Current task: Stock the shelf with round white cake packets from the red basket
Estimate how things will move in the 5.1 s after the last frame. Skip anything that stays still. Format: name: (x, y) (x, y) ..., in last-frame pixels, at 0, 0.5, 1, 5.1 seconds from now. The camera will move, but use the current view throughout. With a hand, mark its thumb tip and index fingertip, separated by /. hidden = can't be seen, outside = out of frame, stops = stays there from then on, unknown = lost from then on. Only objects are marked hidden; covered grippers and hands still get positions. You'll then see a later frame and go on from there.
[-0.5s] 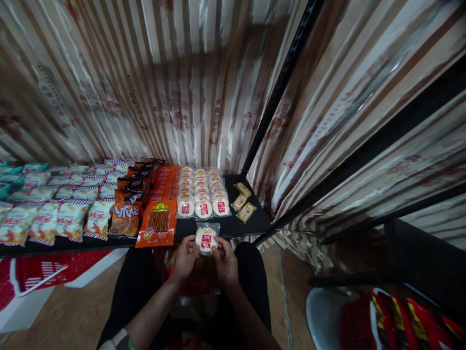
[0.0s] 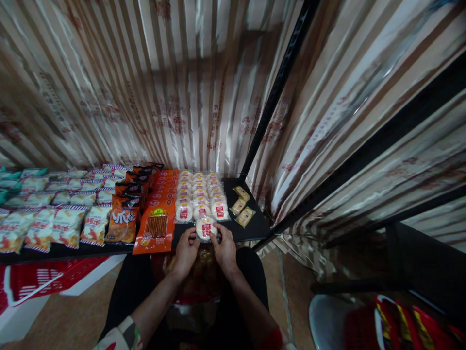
round white cake packet: (206, 228) (203, 222) stops
left hand: (198, 240)/(197, 231) (196, 234)/(196, 225) (195, 232)/(195, 223) (172, 279)/(177, 276)
right hand: (215, 235)/(213, 226) (211, 229)/(210, 219) (209, 229)/(207, 220) (180, 265)/(180, 265)

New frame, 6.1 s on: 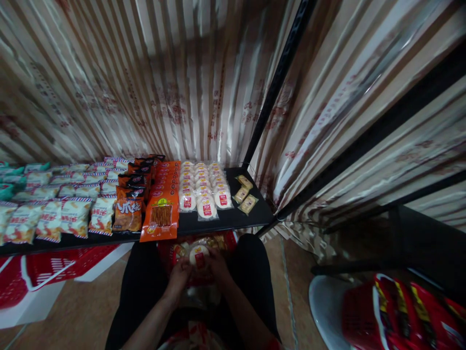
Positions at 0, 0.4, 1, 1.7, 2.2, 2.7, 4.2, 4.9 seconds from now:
round white cake packet: hidden (202, 253) (193, 233) (190, 222) (187, 215) (186, 212) (187, 207) (187, 207)

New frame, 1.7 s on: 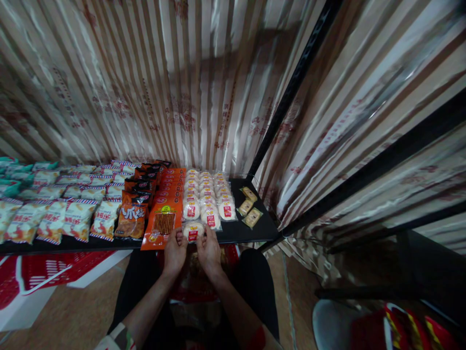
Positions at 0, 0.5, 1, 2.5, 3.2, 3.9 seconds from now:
round white cake packet: (193, 232) (190, 225) (190, 222) (191, 217) stops
left hand: (184, 237)/(183, 231) (183, 233)/(179, 223) (182, 230)/(181, 220) (192, 231)/(198, 219) stops
right hand: (201, 237)/(204, 223) (196, 234)/(201, 218) (196, 232)/(198, 216) (207, 226)/(207, 213) stops

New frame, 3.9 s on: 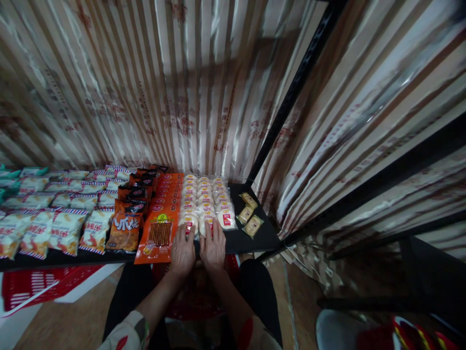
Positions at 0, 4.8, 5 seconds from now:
left hand: (190, 240)/(193, 227) (174, 274)/(181, 269) unknown
right hand: (205, 236)/(207, 222) (175, 276)/(172, 270) (175, 272)/(172, 272)

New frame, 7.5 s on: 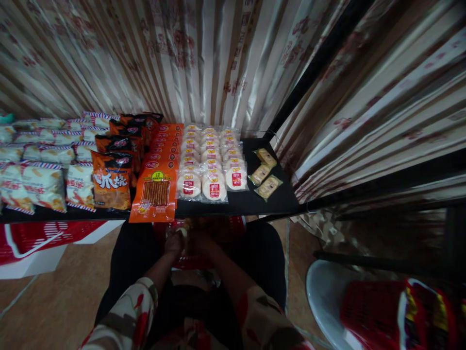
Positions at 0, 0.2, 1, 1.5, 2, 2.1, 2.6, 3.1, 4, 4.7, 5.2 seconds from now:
round white cake packet: hidden hidden (189, 237) (191, 240) (198, 247) (200, 249) (207, 249) (206, 240) (205, 244) (210, 238) (216, 241)

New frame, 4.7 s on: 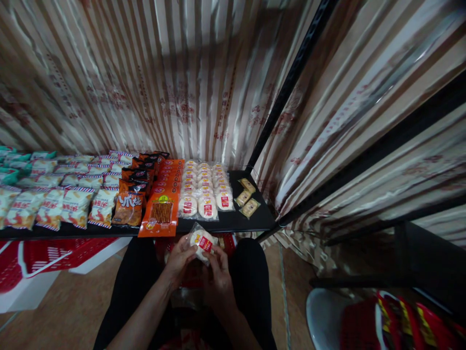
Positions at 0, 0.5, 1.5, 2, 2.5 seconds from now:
round white cake packet: (204, 244) (208, 246) (230, 218) (230, 209) (229, 207)
left hand: (198, 245)/(195, 235) (206, 247)/(206, 235) (221, 235)/(222, 223) (227, 231)/(228, 216) (228, 230)/(228, 215)
right hand: (208, 267)/(203, 254) (219, 253)/(222, 239) (237, 222)/(237, 220) (236, 213)/(236, 211) (236, 213)/(237, 209)

